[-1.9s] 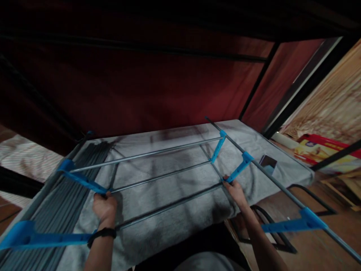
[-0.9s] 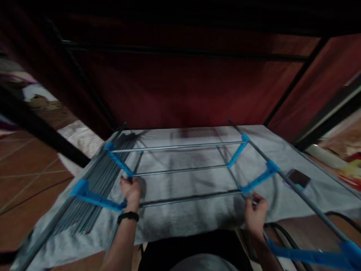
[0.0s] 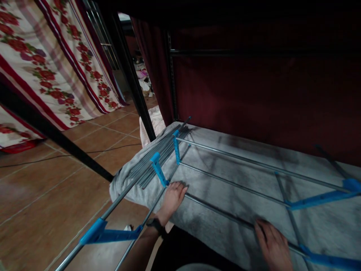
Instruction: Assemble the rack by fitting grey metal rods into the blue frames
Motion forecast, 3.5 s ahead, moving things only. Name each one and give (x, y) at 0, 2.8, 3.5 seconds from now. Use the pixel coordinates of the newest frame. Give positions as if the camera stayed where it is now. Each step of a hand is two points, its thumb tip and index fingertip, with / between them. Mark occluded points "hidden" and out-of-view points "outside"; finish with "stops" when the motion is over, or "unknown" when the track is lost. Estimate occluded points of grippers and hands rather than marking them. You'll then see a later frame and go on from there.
grey metal rod: hidden (260, 112) (237, 192)
left hand: (187, 189)/(186, 190) (253, 119)/(237, 117) (208, 194)/(209, 189)
right hand: (265, 239)/(253, 228) (238, 231)/(233, 226) (297, 223)/(297, 209)

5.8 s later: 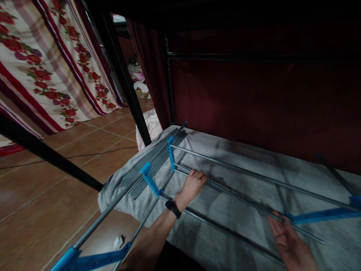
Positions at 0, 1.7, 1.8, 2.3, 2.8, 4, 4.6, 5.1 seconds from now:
partly assembled blue and grey rack: (214, 192) hidden (222, 185) (222, 185) hidden (221, 185) stops
grey metal rod: (223, 187) (234, 190) (235, 190) (235, 189) (235, 189) (234, 187) stops
left hand: (204, 181)/(208, 182) (307, 221)/(306, 216) (309, 223)/(307, 215) (313, 221)/(303, 213) (312, 222)/(302, 215) (304, 215)/(302, 212) (305, 216)/(303, 209) (305, 217)/(301, 211)

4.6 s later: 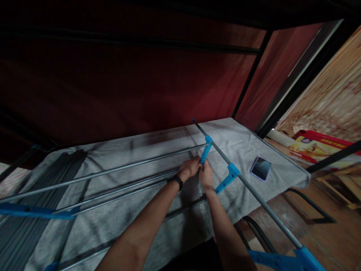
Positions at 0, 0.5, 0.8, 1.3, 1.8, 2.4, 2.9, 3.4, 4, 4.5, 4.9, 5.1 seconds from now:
partly assembled blue and grey rack: (158, 182) (157, 182) (156, 183) (148, 192) (142, 197) (136, 198) (144, 193) (153, 186) (154, 185) (155, 184) (151, 185) (152, 185)
grey metal rod: (155, 182) (154, 182) (154, 182) (146, 187) (147, 190) (133, 196) (138, 193) (150, 186) (151, 186) (152, 183) (153, 183) (148, 185)
left hand: (201, 165)/(201, 161) (201, 166)/(200, 163) (201, 167)/(199, 164) (201, 172)/(200, 168) (42, 245)/(28, 241) (50, 216)/(52, 210) (52, 215)/(54, 212) (75, 212)/(68, 213) (74, 213)/(68, 216) (74, 213)/(68, 218) unknown
right hand: (202, 168)/(199, 162) (202, 168)/(199, 162) (202, 168)/(199, 161) (201, 170)/(201, 166) (197, 170)/(203, 162) (198, 166)/(201, 160) (198, 165)/(200, 158) (198, 172)/(197, 166) (198, 174)/(198, 166) (200, 172)/(200, 167) stops

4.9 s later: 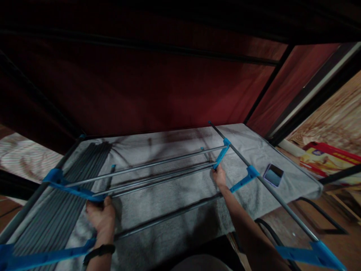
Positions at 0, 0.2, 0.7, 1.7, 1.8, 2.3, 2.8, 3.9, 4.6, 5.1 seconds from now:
partly assembled blue and grey rack: (170, 179) (171, 179) (171, 177) (171, 180) (171, 179) (170, 180) (170, 180) (162, 189) (164, 186) (163, 186)
grey metal rod: (170, 178) (169, 178) (169, 176) (170, 179) (170, 179) (170, 180) (169, 180) (163, 187) (165, 184) (165, 183)

